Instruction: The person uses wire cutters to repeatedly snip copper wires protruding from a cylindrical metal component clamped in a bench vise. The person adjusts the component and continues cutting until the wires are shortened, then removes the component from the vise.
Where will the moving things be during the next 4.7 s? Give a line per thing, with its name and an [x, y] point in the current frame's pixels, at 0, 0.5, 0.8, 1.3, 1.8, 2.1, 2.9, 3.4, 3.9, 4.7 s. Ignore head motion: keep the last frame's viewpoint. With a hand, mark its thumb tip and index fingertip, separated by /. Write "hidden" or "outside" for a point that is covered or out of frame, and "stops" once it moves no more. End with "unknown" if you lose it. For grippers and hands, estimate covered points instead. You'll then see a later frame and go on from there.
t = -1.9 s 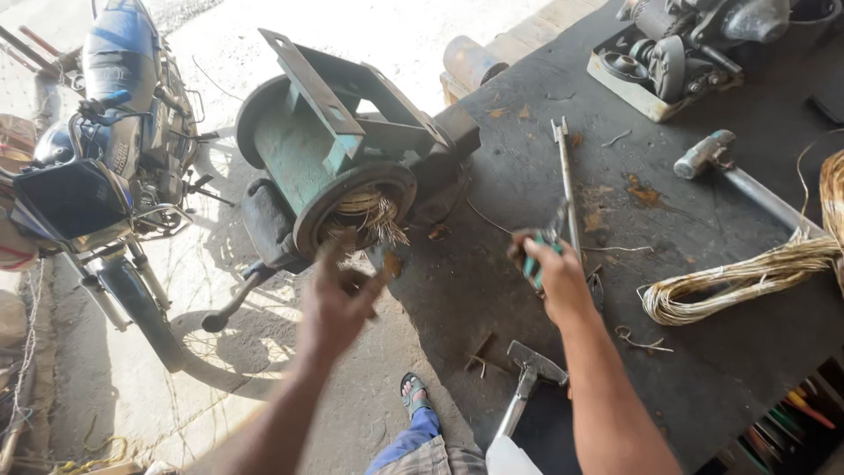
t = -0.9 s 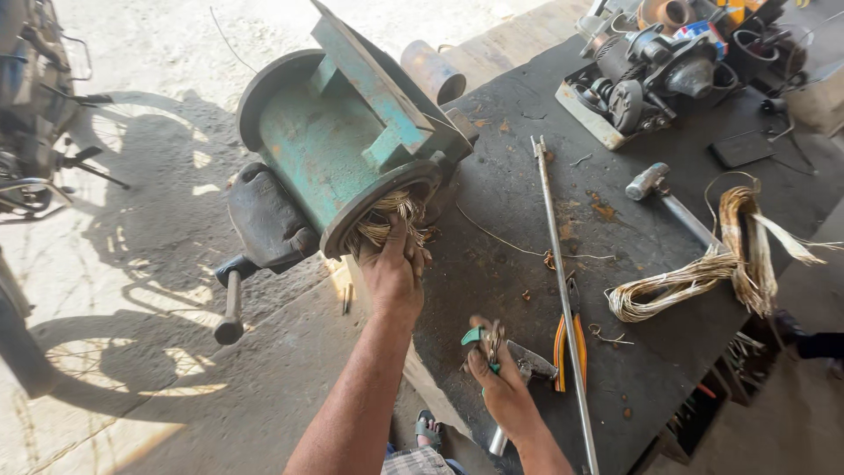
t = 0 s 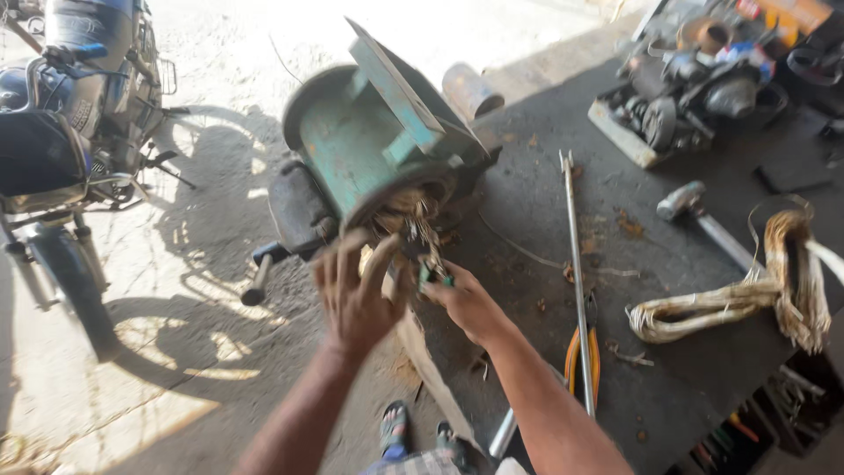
green-handled wire cutters: [431, 265] [410, 268] [401, 263] [398, 255] [399, 254] [400, 256] [394, 259] [398, 245] [412, 258] [408, 253]
left hand: [404, 264]/[391, 239] [400, 227]/[412, 207] [399, 223]/[400, 212] [393, 229]/[407, 209] [397, 226]/[404, 213] [401, 227]/[403, 217] [393, 223]/[399, 213] [396, 223]/[396, 215] [393, 222]/[401, 211] [389, 215]/[391, 205]
right hand: [428, 287]/[420, 267] [405, 283]/[394, 270] [394, 286]/[386, 279] [397, 286]/[384, 270] [397, 277]/[385, 268] [394, 271]/[384, 269] [391, 257]/[379, 262] [394, 255]/[385, 256] [403, 284]/[395, 246] [398, 265]/[394, 273]

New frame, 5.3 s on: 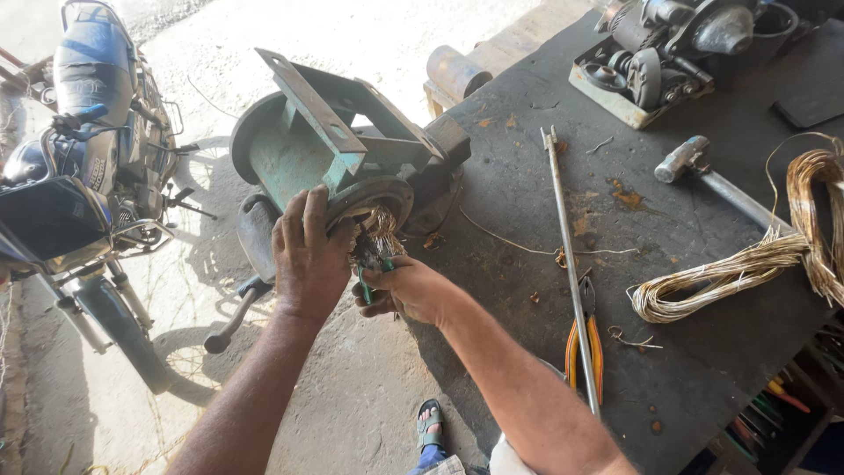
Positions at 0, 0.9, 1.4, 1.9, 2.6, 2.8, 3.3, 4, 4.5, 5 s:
green-handled wire cutters: [371, 265] [374, 271] [372, 269] [374, 267] [389, 270] [454, 283] [540, 343] [523, 338] [528, 351] [529, 355]
left hand: [344, 236]/[348, 227] [343, 239]/[347, 224] [345, 239]/[349, 227] [343, 243]/[351, 230] [353, 250]/[349, 238] [358, 264]/[343, 259] [410, 288]/[351, 254] [422, 263]/[380, 218] [408, 279]/[339, 229] [431, 269]/[371, 225]
right hand: [364, 272]/[358, 278] [364, 266]/[356, 283] [363, 263]/[361, 287] [364, 263]/[363, 285] [379, 267]/[380, 281] [432, 282]/[431, 294] [515, 336]/[522, 334] [507, 327]/[524, 323] [511, 349]/[523, 342] [512, 354]/[521, 346]

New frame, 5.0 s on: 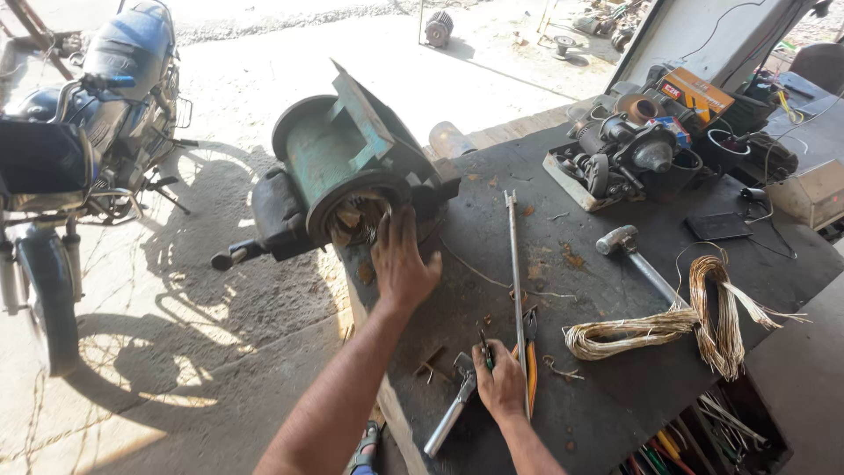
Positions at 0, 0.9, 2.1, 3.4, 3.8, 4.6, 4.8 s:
green-handled wire cutters: [487, 354] [493, 355] [483, 333] [422, 297] [437, 298] [406, 287] [398, 288]
left hand: [433, 255]/[403, 205] [425, 256]/[388, 208] [402, 241]/[394, 218] [396, 250]/[397, 202] [393, 256]/[389, 211] [421, 260]/[418, 252] [408, 256]/[406, 253]
right hand: [474, 347]/[481, 348] [480, 346]/[484, 359] [474, 327]/[475, 340] [419, 288]/[399, 295] [434, 291]/[419, 291] [397, 292]/[400, 282] [390, 287]/[396, 298]

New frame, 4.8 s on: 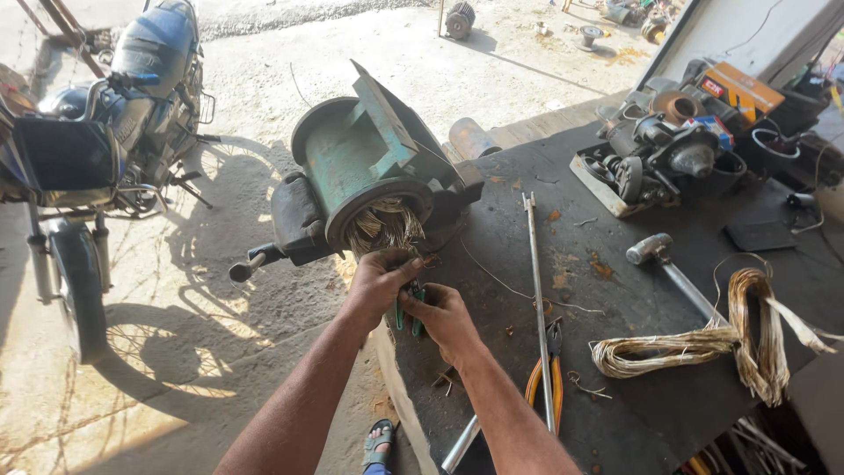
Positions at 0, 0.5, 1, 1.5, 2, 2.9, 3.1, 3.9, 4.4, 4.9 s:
green-handled wire cutters: [410, 297] [411, 290] [413, 258] [409, 255] [412, 242] [391, 251] [390, 246] [393, 242] [396, 245] [388, 249]
left hand: [420, 263]/[419, 259] [411, 258]/[415, 249] [403, 243]/[391, 236] [389, 249]/[379, 243] [393, 217]/[397, 206] [386, 212]/[388, 198] [385, 211]/[387, 196] [379, 218]/[380, 194] [386, 204]/[391, 194] [384, 212]/[390, 197]
right hand: [401, 296]/[408, 308] [400, 302]/[395, 302] [410, 273]/[401, 270] [412, 266]/[402, 259] [412, 248]/[399, 241] [384, 237]/[372, 245] [386, 237]/[376, 233] [387, 228]/[377, 231] [390, 219]/[379, 237] [390, 230]/[375, 246]

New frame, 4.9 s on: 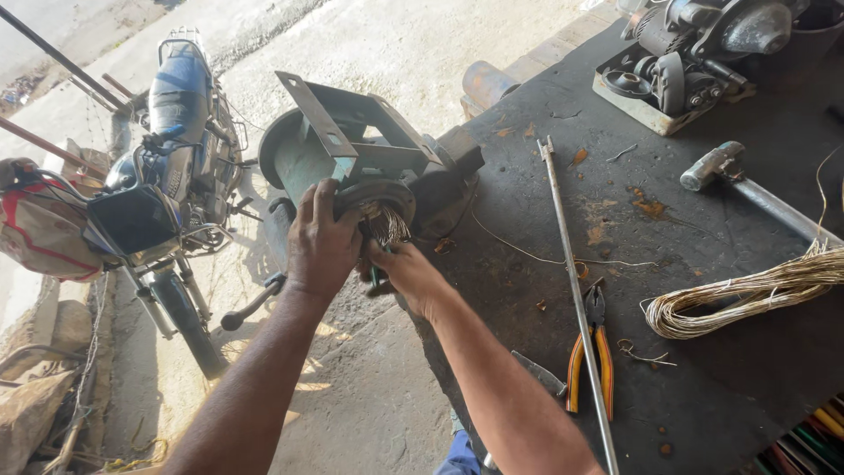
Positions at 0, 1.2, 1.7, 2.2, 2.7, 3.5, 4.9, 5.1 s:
green-handled wire cutters: [376, 263] [372, 258] [385, 265] [378, 225] [411, 221] [394, 274] [392, 260] [391, 252]
left hand: [355, 229]/[357, 212] [356, 229]/[359, 210] [358, 221]/[359, 210] [358, 240]/[356, 228] [361, 246]/[357, 226] [375, 230]/[358, 219] [370, 235]/[363, 208] [379, 232]/[370, 199]
right hand: [371, 244]/[362, 263] [366, 258]/[356, 255] [376, 261]/[371, 265] [371, 223]/[384, 211] [407, 217]/[415, 210] [381, 293]/[375, 285] [386, 287]/[374, 271] [385, 266]/[380, 259]

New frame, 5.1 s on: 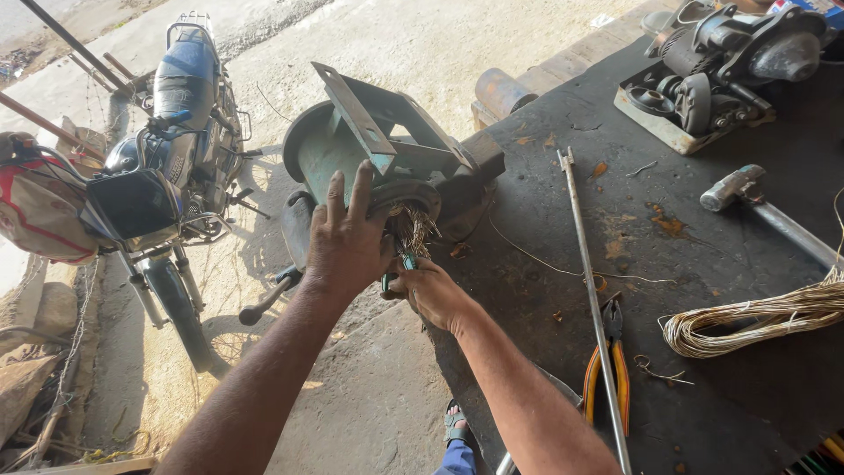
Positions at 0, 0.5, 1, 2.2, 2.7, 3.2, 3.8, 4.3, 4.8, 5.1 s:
left hand: [389, 242]/[381, 208] [385, 228]/[372, 213] [377, 229]/[367, 220] [373, 236]/[362, 224] [387, 242]/[379, 222] [427, 277]/[379, 273] [433, 283]/[387, 268] [370, 262]/[373, 230] [369, 238]/[368, 208] [371, 239]/[368, 206]
right hand: [392, 277]/[387, 268] [384, 266]/[370, 261] [377, 280]/[367, 272] [389, 270]/[384, 271] [393, 257]/[382, 252] [395, 251]/[390, 250] [390, 240]/[377, 247] [388, 232]/[376, 241] [383, 233]/[373, 257] [384, 230]/[374, 253]

